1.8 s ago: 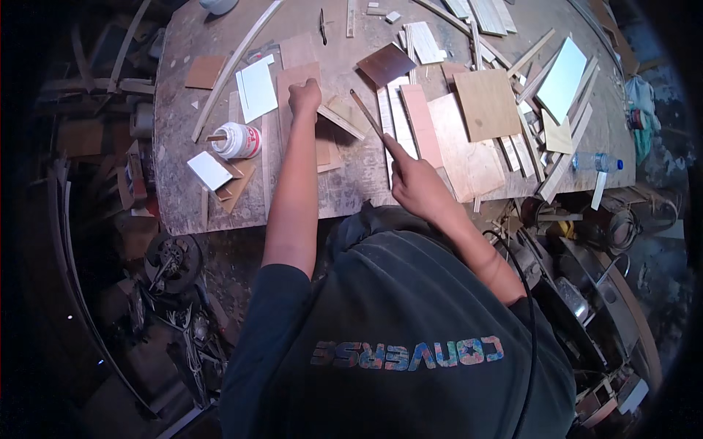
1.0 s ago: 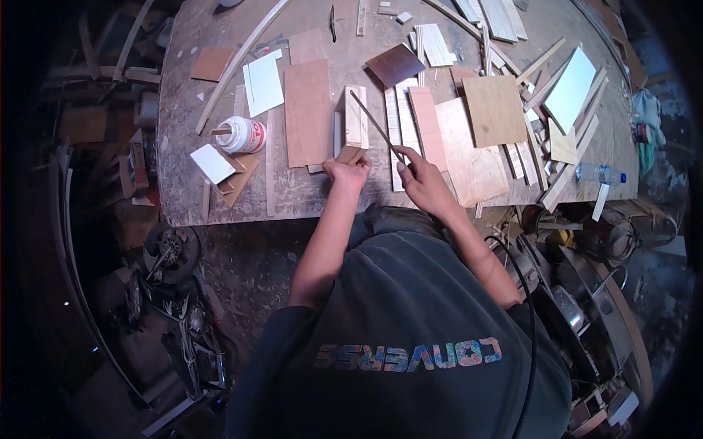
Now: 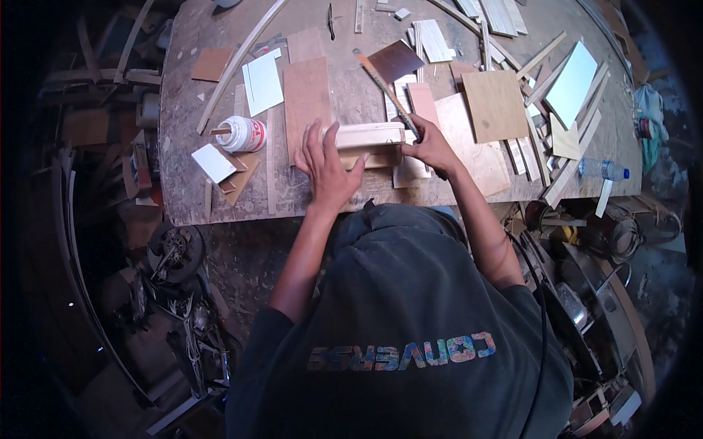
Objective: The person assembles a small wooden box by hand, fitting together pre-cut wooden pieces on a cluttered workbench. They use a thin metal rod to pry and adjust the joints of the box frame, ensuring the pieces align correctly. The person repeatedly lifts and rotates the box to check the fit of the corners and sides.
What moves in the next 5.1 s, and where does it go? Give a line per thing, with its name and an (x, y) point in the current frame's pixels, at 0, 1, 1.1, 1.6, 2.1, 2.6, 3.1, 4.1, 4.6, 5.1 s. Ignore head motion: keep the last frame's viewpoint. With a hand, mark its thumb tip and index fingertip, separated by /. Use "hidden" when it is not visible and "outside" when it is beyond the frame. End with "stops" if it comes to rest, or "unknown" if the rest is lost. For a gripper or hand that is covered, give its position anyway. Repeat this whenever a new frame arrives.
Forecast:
small open wooden box: (368, 144) (361, 159) (363, 159) (374, 166) (377, 166) (375, 170) (365, 172) (366, 182) stops
thin metal hacksaw blade: (388, 93) (365, 125) (360, 122) (368, 138) (365, 131) (360, 135) (348, 138) (355, 148) (361, 146) (366, 151)
left hand: (363, 156)/(335, 125) (354, 151)/(342, 140) (355, 147)/(341, 140) (365, 150)/(353, 137) (368, 150)/(354, 139) (366, 152)/(355, 145) (352, 144)/(346, 145) (359, 150)/(353, 162) (374, 155)/(363, 163) (370, 152)/(361, 162)
right hand: (400, 148)/(395, 124) (396, 154)/(392, 149) (393, 156)/(385, 140) (399, 170)/(384, 143) (407, 172)/(390, 143) (402, 175)/(385, 143) (389, 169)/(370, 143) (393, 182)/(375, 152) (395, 187)/(381, 152) (400, 187)/(384, 157)

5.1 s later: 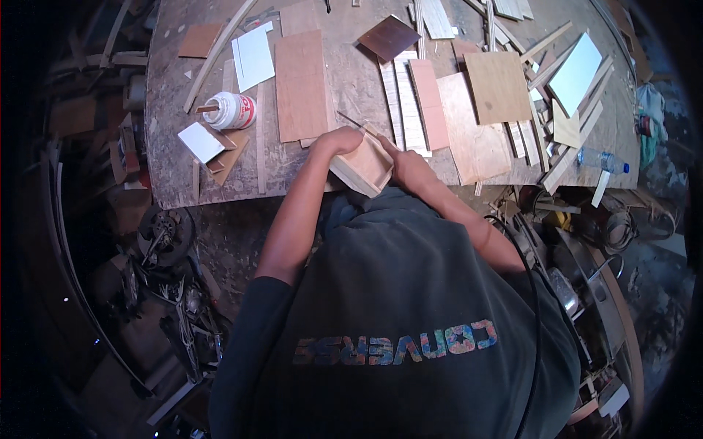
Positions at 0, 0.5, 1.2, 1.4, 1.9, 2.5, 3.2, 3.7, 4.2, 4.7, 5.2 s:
small open wooden box: (362, 165) (363, 166) (360, 168) (361, 168) (366, 170) (380, 140) (361, 127) (368, 150) (372, 145) (372, 148) (369, 151)
thin metal hacksaw blade: (361, 127) (366, 130) (362, 130) (363, 128) (370, 128) (393, 58) (379, 94) (364, 115) (369, 110) (365, 125) (347, 125)
left hand: (366, 129)/(355, 138) (367, 134)/(357, 142) (365, 134)/(357, 143) (368, 133)/(357, 142) (376, 138)/(365, 145) (379, 121)/(361, 112) (371, 130)/(339, 118) (374, 142)/(345, 110) (392, 142)/(358, 105) (385, 147)/(363, 106) (372, 142)/(351, 109)
right hand: (397, 166)/(380, 134) (397, 171)/(382, 135) (393, 171)/(380, 137) (392, 166)/(377, 130) (397, 169)/(383, 133) (415, 104)/(409, 87) (412, 135)/(404, 121) (399, 142)/(391, 133) (403, 139)/(397, 130) (404, 143)/(396, 136) (387, 136)/(379, 133)

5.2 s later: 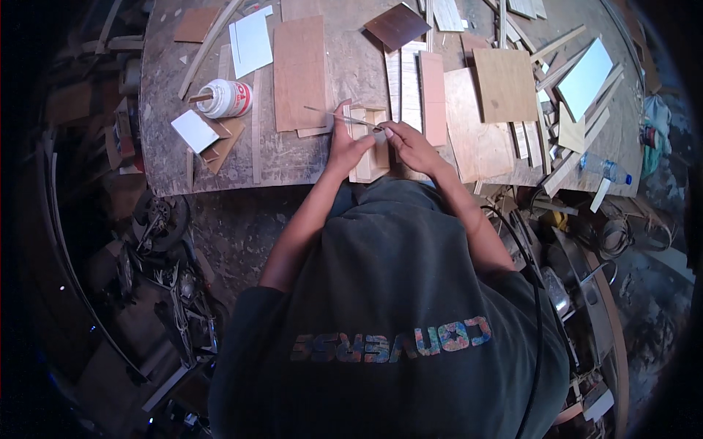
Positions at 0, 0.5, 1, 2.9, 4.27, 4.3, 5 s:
small open wooden box: (369, 146) (377, 143) (381, 158) (394, 154) (364, 84) (365, 84) (365, 72)
thin metal hacksaw blade: (347, 119) (343, 113) (375, 130) (377, 117) (398, 55) (395, 61) (351, 82)
left hand: (373, 137)/(351, 102) (374, 134)/(353, 92) (373, 153)/(353, 101) (384, 135)/(375, 98) (353, 80)/(327, 87) (352, 80)/(328, 89) (365, 105)/(342, 89)
right hand: (388, 132)/(380, 127) (398, 129)/(387, 119) (421, 142)/(410, 131) (437, 137)/(411, 116) (417, 98)/(413, 72) (413, 106)/(408, 78) (380, 126)/(370, 96)

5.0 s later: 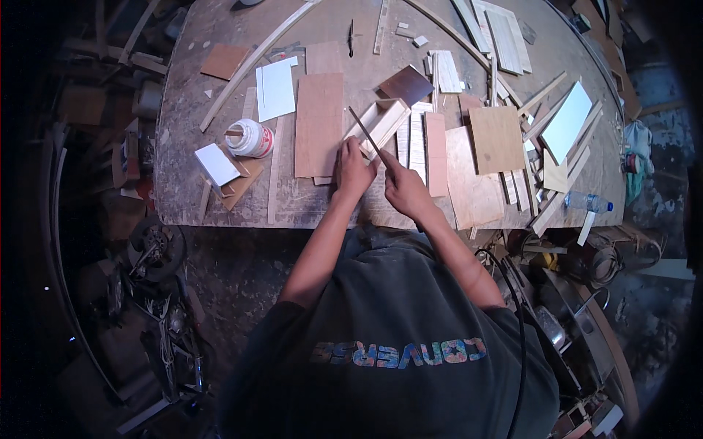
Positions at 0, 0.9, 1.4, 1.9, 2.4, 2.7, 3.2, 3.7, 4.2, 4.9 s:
thin metal hacksaw blade: (368, 136) (367, 137) (368, 132) (358, 136) (373, 138) (376, 141) (386, 133) (380, 143) (379, 143) (374, 138)
left hand: (376, 157)/(356, 141) (380, 163)/(360, 149) (379, 167)/(362, 151) (375, 163)/(356, 151) (376, 157)/(370, 153) (376, 155)/(372, 154) stops
right hand: (391, 176)/(383, 149) (392, 181)/(384, 150) (385, 173)/(382, 145) (386, 176)/(378, 146) (398, 183)/(393, 154) (399, 187)/(394, 156) (404, 182)/(399, 149) (409, 192)/(398, 161) (408, 183)/(398, 154) (403, 175)/(391, 147)

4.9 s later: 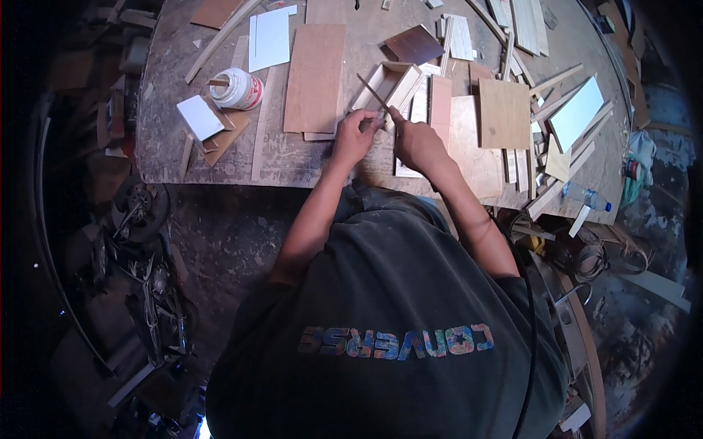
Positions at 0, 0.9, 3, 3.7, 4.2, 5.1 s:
small open wooden box: (384, 94) (390, 95) (381, 125) (365, 102) (373, 104) (368, 110)
thin metal hacksaw blade: (376, 95) (377, 97) (376, 83) (387, 88) (383, 87) (359, 82)
left hand: (382, 122)/(376, 116) (376, 124)/(376, 116) (380, 131)/(369, 110) (371, 115)/(350, 97) (378, 120)/(365, 90) (369, 127)/(360, 92)
right hand: (403, 138)/(394, 107) (404, 137)/(402, 128) (402, 141)/(392, 114) (403, 141)/(403, 114) (400, 133)/(399, 115) (395, 116)/(392, 113)

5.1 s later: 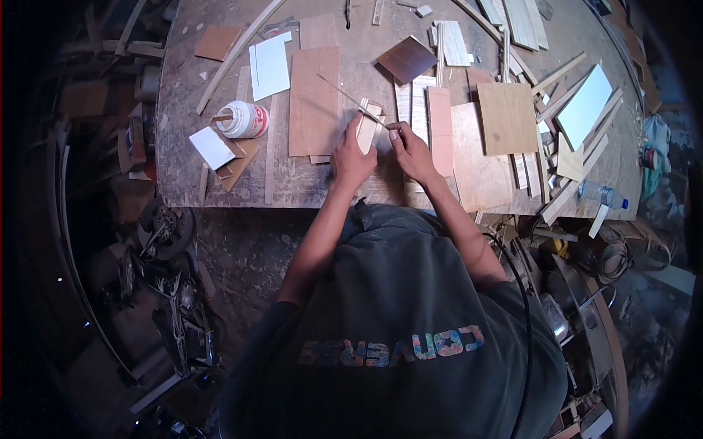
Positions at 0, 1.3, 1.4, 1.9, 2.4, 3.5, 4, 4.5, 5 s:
small open wooden box: (367, 130) (387, 149) (388, 153) (393, 174) (398, 179) (398, 186) (407, 191) (398, 184) (392, 187)
thin metal hacksaw blade: (355, 103) (370, 95) (367, 102) (368, 132) (366, 126) (386, 118) (378, 136) (385, 134) (376, 155)
left hand: (369, 146)/(357, 113) (382, 157)/(374, 114) (381, 161)/(375, 117) (381, 184)/(378, 143) (386, 186)/(385, 146) (396, 197)/(396, 148) (397, 202)/(399, 155) (386, 199)/(391, 148) (379, 201)/(378, 155)
right hand: (393, 134)/(392, 130) (425, 131)/(422, 128) (426, 133)/(423, 129) (449, 170)/(439, 151) (447, 178)/(435, 158) (434, 182)/(431, 170) (454, 190)/(441, 171) (466, 186)/(459, 169) (460, 197)/(450, 180)

